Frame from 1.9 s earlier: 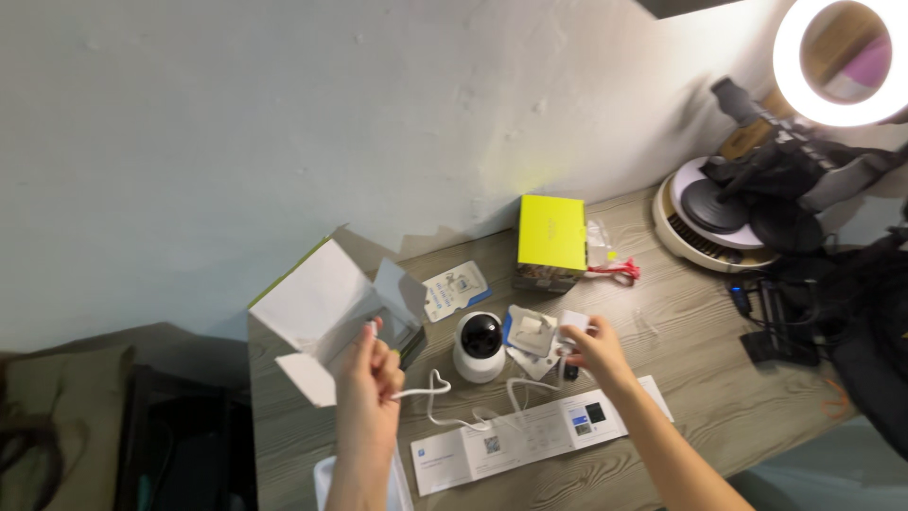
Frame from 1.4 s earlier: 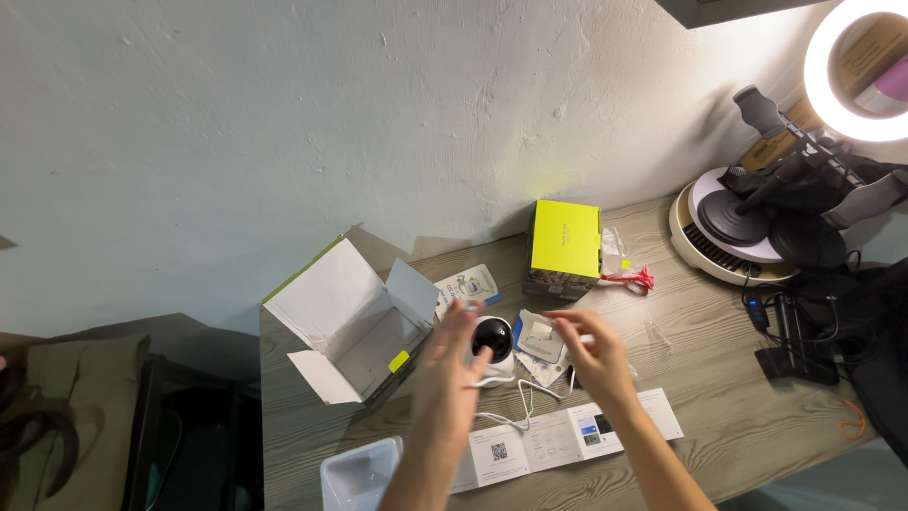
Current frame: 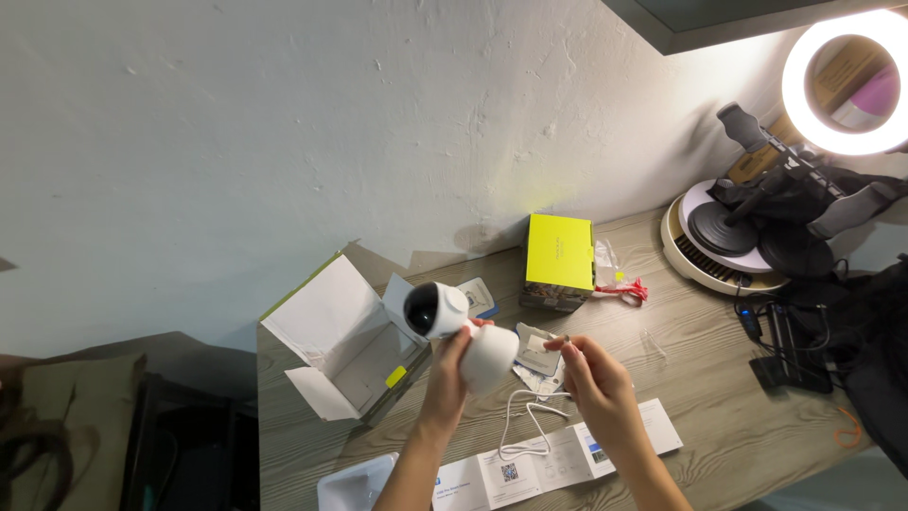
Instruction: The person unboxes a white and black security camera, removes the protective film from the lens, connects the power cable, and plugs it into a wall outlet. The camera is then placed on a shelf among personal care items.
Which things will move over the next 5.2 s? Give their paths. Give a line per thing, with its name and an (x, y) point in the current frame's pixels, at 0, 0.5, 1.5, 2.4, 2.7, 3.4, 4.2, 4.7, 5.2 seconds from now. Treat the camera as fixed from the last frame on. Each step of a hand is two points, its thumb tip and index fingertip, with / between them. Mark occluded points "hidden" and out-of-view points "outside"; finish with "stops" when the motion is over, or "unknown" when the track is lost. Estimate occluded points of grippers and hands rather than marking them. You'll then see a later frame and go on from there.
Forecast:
white and black security camera: (458, 335) (466, 334) (462, 339) (458, 340) (464, 347) (473, 356) (466, 346) (469, 352) (491, 361)
white power cable: (528, 423) (524, 427) (533, 429) (537, 411) (543, 413) stops
left hand: (462, 327)/(479, 326) (432, 309)/(490, 312) (489, 389)/(505, 314) (497, 392)/(500, 343) (500, 397)/(508, 348) (514, 394)/(507, 368) (507, 380)/(508, 351) (512, 387)/(509, 365) (518, 404)/(512, 353)
right hand: (565, 351)/(545, 352) (538, 374)/(520, 374) (557, 364)/(538, 392) (543, 364)/(533, 361) (538, 367)/(537, 363) (543, 379)/(539, 383) (536, 365)/(534, 378) (539, 367)/(532, 378) (547, 382)/(545, 391)

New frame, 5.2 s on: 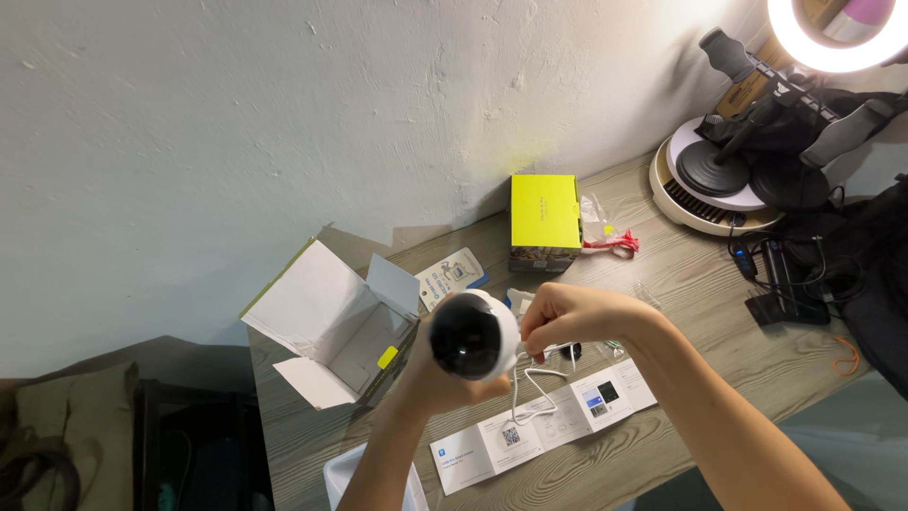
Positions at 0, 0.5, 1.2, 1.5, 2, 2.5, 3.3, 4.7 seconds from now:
white and black security camera: (474, 336) (431, 331) (427, 309) (432, 307) (434, 310) (436, 317) (452, 332) (456, 325)
white power cable: (532, 387) (535, 384) (541, 363) (540, 367) (533, 378) stops
left hand: (503, 377)/(493, 326) (479, 361)/(478, 330) (464, 341)/(467, 310) (469, 337)/(468, 311) (470, 344)/(469, 317) (477, 354)/(475, 326) (486, 374)/(477, 349) (487, 343)/(481, 323)
right hand: (533, 351)/(532, 360) (522, 343)/(519, 354) (519, 336)/(503, 317) (520, 345)/(496, 321) (519, 353)/(493, 329) (507, 349)/(502, 337) (508, 352)/(513, 373) (498, 328)/(500, 345)

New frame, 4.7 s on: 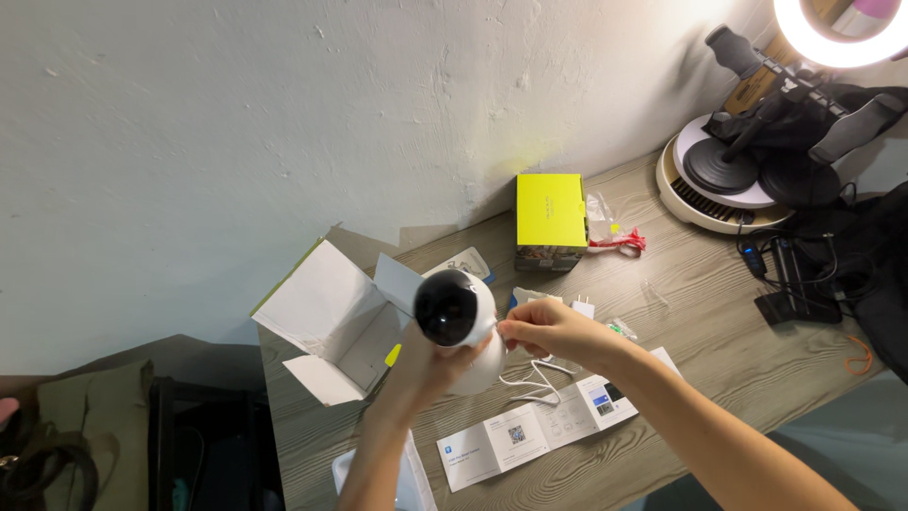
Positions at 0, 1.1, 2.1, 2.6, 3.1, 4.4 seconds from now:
white and black security camera: (460, 324) (461, 330) (427, 338) (426, 327) (453, 310) outside
white power cable: (533, 382) (533, 377) (522, 351) (553, 288) (533, 348) outside
white power adapter: (583, 309) (583, 309) (574, 315) (663, 270) (599, 320) outside
left hand: (490, 342)/(485, 322) (477, 331)/(462, 297) (443, 352)/(443, 334) (432, 338)/(443, 323) (457, 333)/(438, 304) outside
right hand: (502, 327)/(504, 345) (504, 332)/(503, 341) (557, 317)/(585, 309) (672, 258)/(649, 259) (602, 312)/(585, 304) outside

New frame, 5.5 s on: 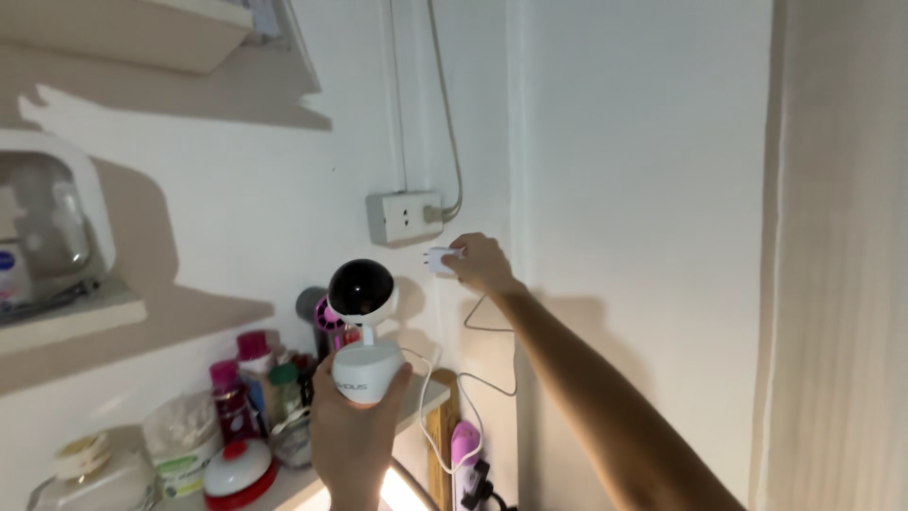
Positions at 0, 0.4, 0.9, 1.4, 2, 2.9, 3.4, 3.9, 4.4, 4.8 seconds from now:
white and black security camera: (365, 329) (345, 278) (348, 271) (347, 280) (380, 310) (412, 352) (410, 360) (400, 353) stops
white power cable: (475, 383) (456, 336) (441, 307) (438, 306) (435, 284) stops
white power adapter: (443, 260) (437, 230) (427, 211) (422, 214) (414, 210) stops
left hand: (409, 364)/(345, 355) (384, 316)/(323, 306) (384, 307)/(324, 294) (385, 308)/(329, 304) (420, 346)/(347, 319) (439, 418)/(368, 368) (378, 415)/(357, 379) (371, 443)/(361, 398) (374, 484)/(363, 446) (377, 498)/(373, 456)
right hand: (445, 259)/(455, 250) (440, 229)/(451, 221) (429, 209)/(439, 198) (423, 215)/(435, 205) (411, 204)/(430, 178) (391, 403)/(403, 364) (393, 397)/(409, 373) (389, 385)/(412, 354) (393, 351)/(417, 299) (394, 394)/(426, 347)

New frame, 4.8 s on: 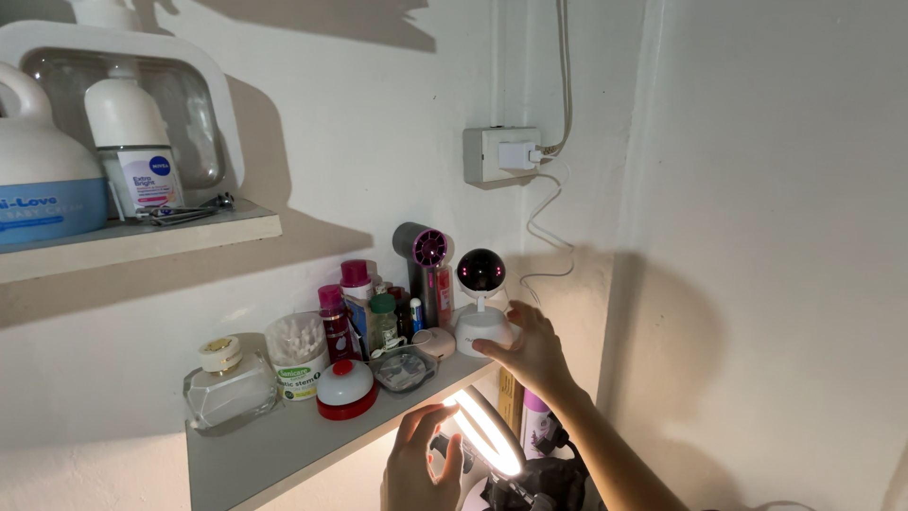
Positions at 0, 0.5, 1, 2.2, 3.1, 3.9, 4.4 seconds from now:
left hand: (454, 442)/(452, 402) (457, 435)/(454, 395) (451, 391)/(447, 356) (425, 437)/(421, 418) (452, 421)/(438, 390) (459, 418)/(433, 377) (470, 406)/(449, 370)
right hand: (475, 347)/(510, 306) (480, 344)/(497, 314) (478, 346)/(500, 313) (518, 371)/(515, 352) (518, 365)/(518, 344) (513, 360)/(506, 345) (510, 353)/(504, 341)

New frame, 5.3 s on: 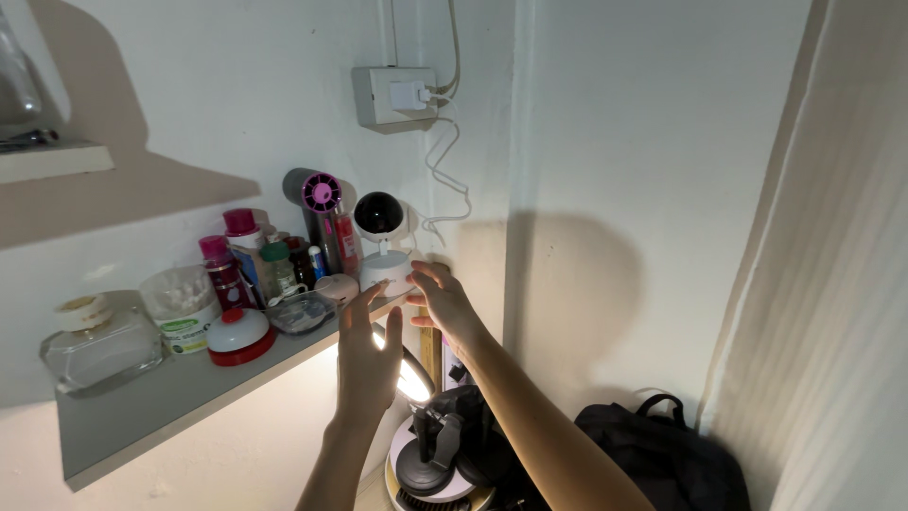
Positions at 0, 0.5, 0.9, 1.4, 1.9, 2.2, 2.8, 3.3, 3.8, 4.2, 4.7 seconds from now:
left hand: (398, 311)/(379, 283) (385, 309)/(372, 286) (349, 320)/(355, 311) (348, 324)/(351, 319) (345, 326)/(351, 319) (342, 325)/(349, 319) (338, 325)/(348, 320) stops
right hand: (417, 275)/(414, 265) (414, 277)/(412, 266) (433, 283)/(431, 263) (412, 272)/(432, 247) (389, 292)/(425, 256) (412, 283)/(431, 254) (423, 279)/(430, 261) (411, 279)/(428, 259) (431, 280)/(431, 261) (423, 281)/(429, 263) (402, 293)/(426, 264)

